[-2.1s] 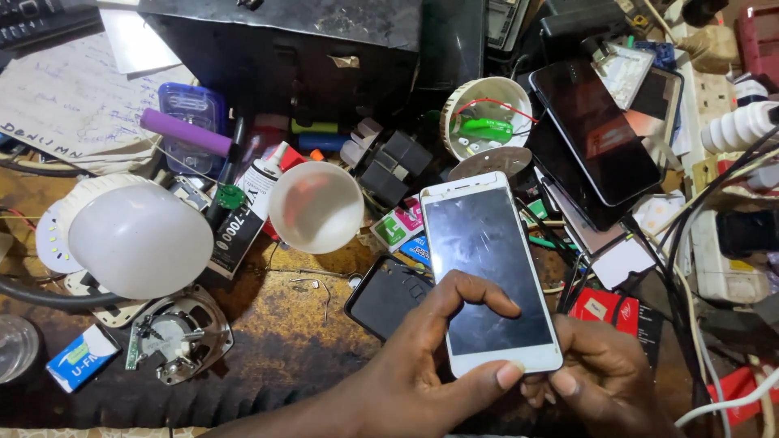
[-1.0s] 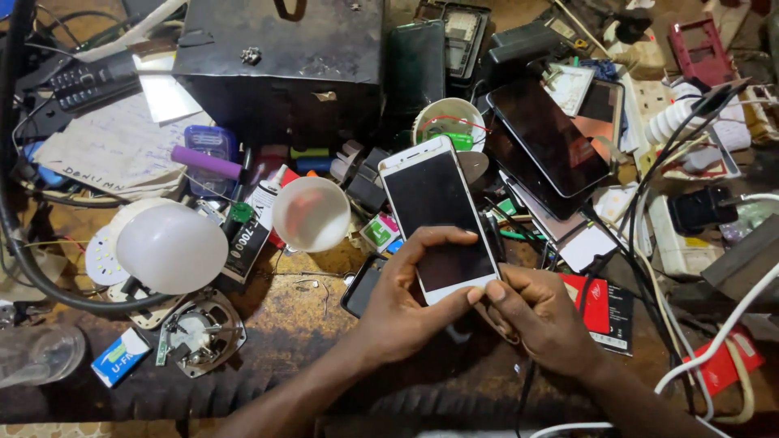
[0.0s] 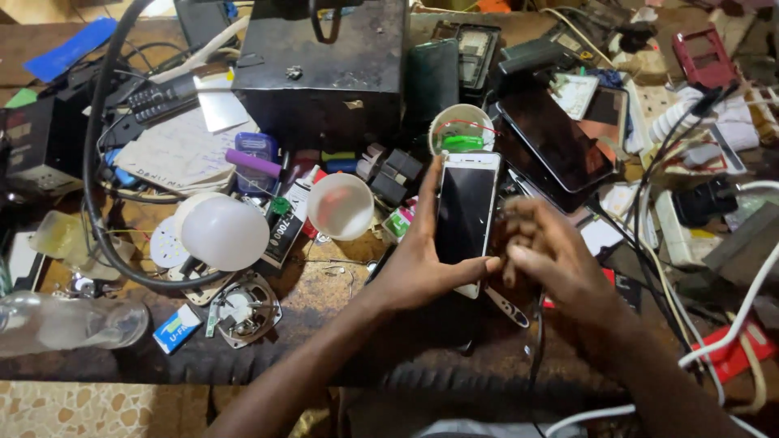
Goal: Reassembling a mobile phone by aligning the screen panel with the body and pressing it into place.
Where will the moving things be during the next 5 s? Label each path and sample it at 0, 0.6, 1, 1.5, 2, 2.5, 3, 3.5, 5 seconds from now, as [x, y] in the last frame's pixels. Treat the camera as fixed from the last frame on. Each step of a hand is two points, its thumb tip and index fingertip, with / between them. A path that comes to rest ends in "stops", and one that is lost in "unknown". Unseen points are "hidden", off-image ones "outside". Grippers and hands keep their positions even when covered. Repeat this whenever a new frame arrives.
white smartphone with cracked screen: [466, 223] [456, 217] [464, 222] [466, 225] [472, 234] [477, 240] [481, 246] [484, 248] [449, 216]
left hand: [495, 261]/[439, 154] [467, 237]/[429, 155] [483, 251]/[436, 153] [481, 259]/[435, 154] [489, 281]/[442, 162] [489, 291]/[455, 168] [486, 300]/[463, 176] [486, 302]/[472, 175] [467, 246]/[428, 163]
right hand: [513, 251]/[497, 215] [476, 279]/[473, 212] [477, 273]/[466, 224] [473, 271]/[464, 222] [498, 258]/[500, 261] [507, 243]/[495, 226] [524, 229]/[519, 238] [538, 230]/[516, 208] [467, 296]/[460, 302]

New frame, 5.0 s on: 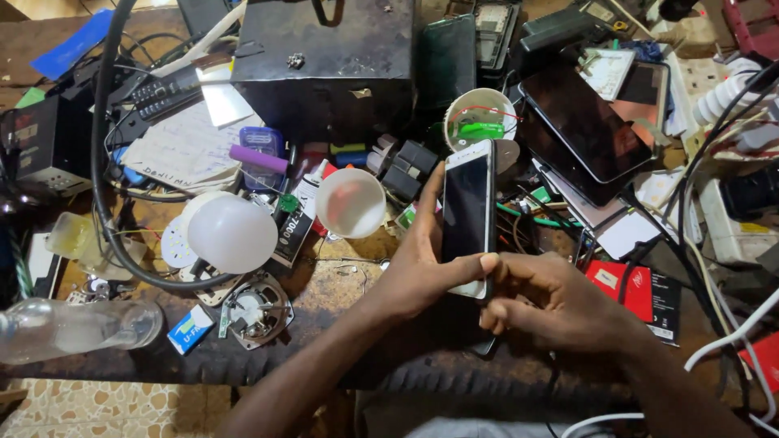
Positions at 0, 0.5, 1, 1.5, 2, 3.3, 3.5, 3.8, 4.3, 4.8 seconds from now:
white smartphone with cracked screen: [469, 219] [451, 202] [451, 203] [469, 214] [468, 216] [462, 219] [504, 243] [507, 251] [498, 267] [486, 256]
left hand: [490, 255]/[445, 159] [494, 249]/[412, 153] [495, 247]/[418, 155] [487, 250]/[463, 171] [491, 255]/[455, 168] [492, 271]/[424, 156] [512, 311]/[480, 169] [504, 321]/[489, 179] [475, 340]/[506, 195] [465, 325]/[490, 184]
right hand: [489, 307]/[481, 311] [493, 278]/[521, 298] [489, 278]/[520, 303] [481, 296]/[501, 306] [498, 300]/[506, 304] [507, 279]/[496, 244] [548, 238]/[539, 168] [559, 234]/[541, 202] [546, 249]/[546, 242] [552, 250]/[528, 219]

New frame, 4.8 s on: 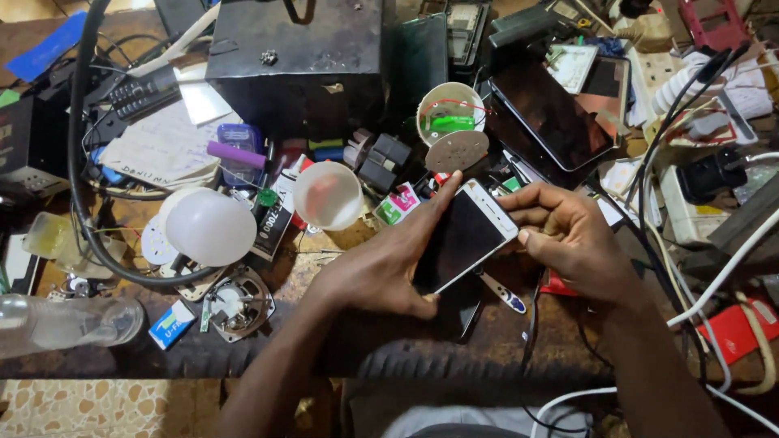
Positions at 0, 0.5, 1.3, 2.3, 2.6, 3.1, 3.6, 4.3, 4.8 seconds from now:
white smartphone with cracked screen: [456, 243] [456, 241] [455, 189] [455, 250] [451, 245] [445, 230] [446, 237] [438, 234] [437, 231]
left hand: [436, 309]/[456, 173] [432, 308]/[456, 173] [437, 207]/[398, 130] [462, 282]/[481, 205] [451, 278]/[473, 204] [452, 263]/[460, 188] [452, 274]/[467, 199] [443, 267]/[459, 195] [441, 262]/[456, 191]
right hand: [519, 236]/[497, 207] [517, 235]/[495, 202] [478, 257]/[454, 196] [519, 239]/[484, 239] [513, 243]/[477, 233] [499, 247]/[463, 209] [513, 245]/[473, 214] [501, 248]/[470, 204] [490, 250]/[464, 205]

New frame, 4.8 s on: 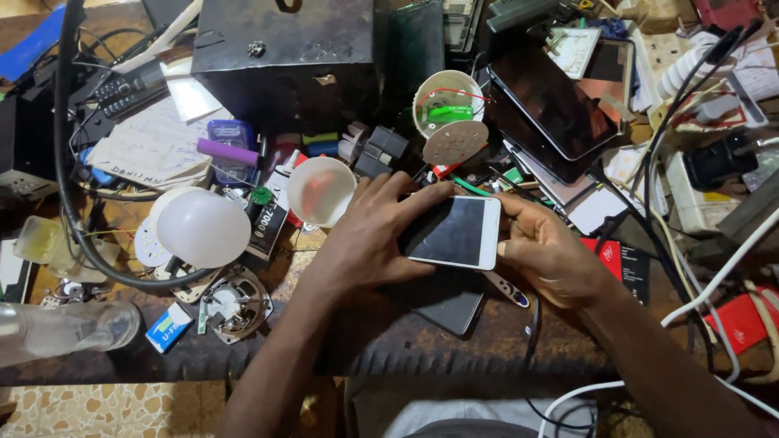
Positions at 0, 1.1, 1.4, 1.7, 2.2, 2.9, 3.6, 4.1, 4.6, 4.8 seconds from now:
white smartphone with cracked screen: [435, 230] [442, 223] [450, 225] [458, 223] [448, 222] [438, 216] [417, 212] [427, 215] [417, 214] [417, 211]
left hand: [440, 262]/[454, 187] [452, 260]/[441, 176] [473, 266]/[439, 184] [469, 255]/[438, 189] [469, 245]/[431, 192] [462, 236]/[423, 184] [445, 221]/[407, 183] [457, 228]/[418, 200] [436, 213]/[412, 190] [431, 208]/[427, 191]
right hand: [490, 249]/[463, 202] [500, 234]/[480, 184] [511, 220]/[492, 176] [493, 225]/[480, 186] [466, 267]/[445, 203] [451, 292]/[443, 233] [453, 289]/[456, 220] [458, 289]/[452, 227] [458, 288]/[453, 226] [459, 281]/[451, 223]

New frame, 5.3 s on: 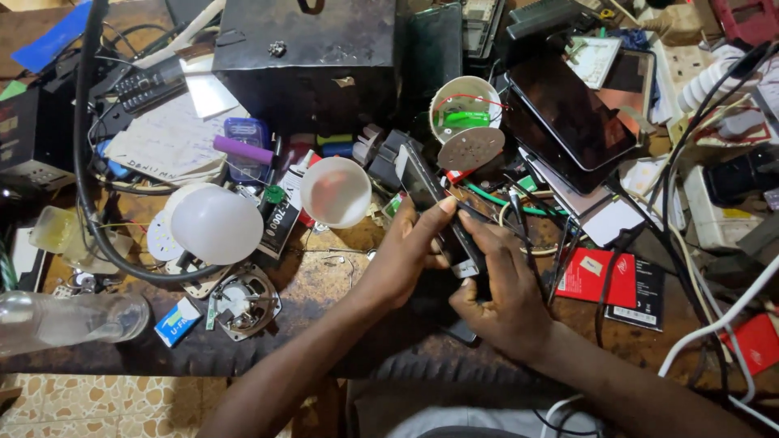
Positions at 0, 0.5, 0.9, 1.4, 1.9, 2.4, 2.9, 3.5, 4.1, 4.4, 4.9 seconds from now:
white smartphone with cracked screen: [439, 211] [436, 210] [429, 204] [434, 209] [440, 209] [444, 217] [444, 218] [478, 247] [474, 246] [481, 255] [473, 209]
left hand: [449, 203]/[447, 199] [444, 202]/[440, 208] [438, 193]/[451, 199] [435, 199]/[459, 211] [449, 202]/[452, 204] [477, 217]/[441, 197] [468, 220]/[448, 193] [500, 279]/[488, 201] [478, 286]/[482, 198] [479, 301]/[494, 207] [447, 182]/[424, 154]
right hand: [473, 279]/[468, 222] [470, 280]/[466, 227] [469, 272]/[461, 217] [460, 275]/[451, 236] [472, 278]/[465, 232] [493, 285]/[470, 245] [487, 292]/[472, 223] [538, 233]/[511, 185] [536, 244]/[497, 183] [518, 225]/[485, 200] [508, 242]/[519, 205]

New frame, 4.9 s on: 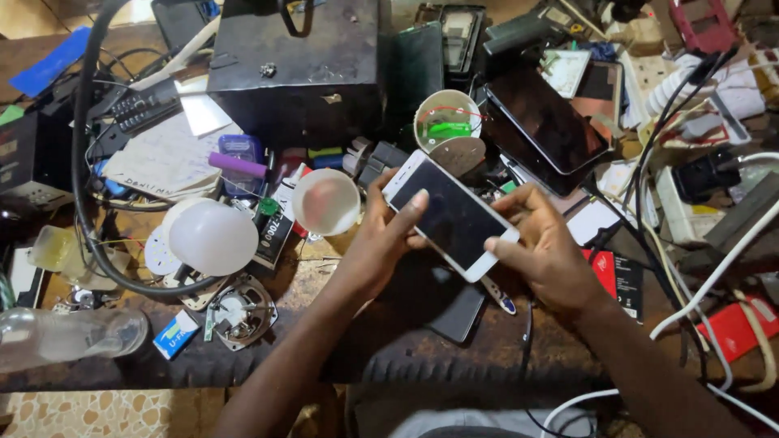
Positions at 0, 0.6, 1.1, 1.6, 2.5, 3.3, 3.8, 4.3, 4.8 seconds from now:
white smartphone with cracked screen: [450, 215] [446, 269] [447, 273] [446, 273] [443, 279] [443, 275] [447, 270] [449, 266] [429, 249]
left hand: [422, 191]/[403, 165] [483, 282]/[453, 182] [472, 290]/[458, 183] [471, 290]/[457, 182] [467, 296]/[459, 192] [462, 302]/[463, 200] [458, 301]/[467, 193] [464, 297]/[467, 187] [458, 250]/[420, 181]
right hand: [485, 245]/[494, 210] [495, 239]/[480, 184] [479, 247]/[461, 209] [483, 243]/[464, 217] [493, 235]/[468, 215] [494, 240]/[474, 219] [496, 253]/[465, 216] [494, 240]/[464, 207] [452, 305]/[459, 209]

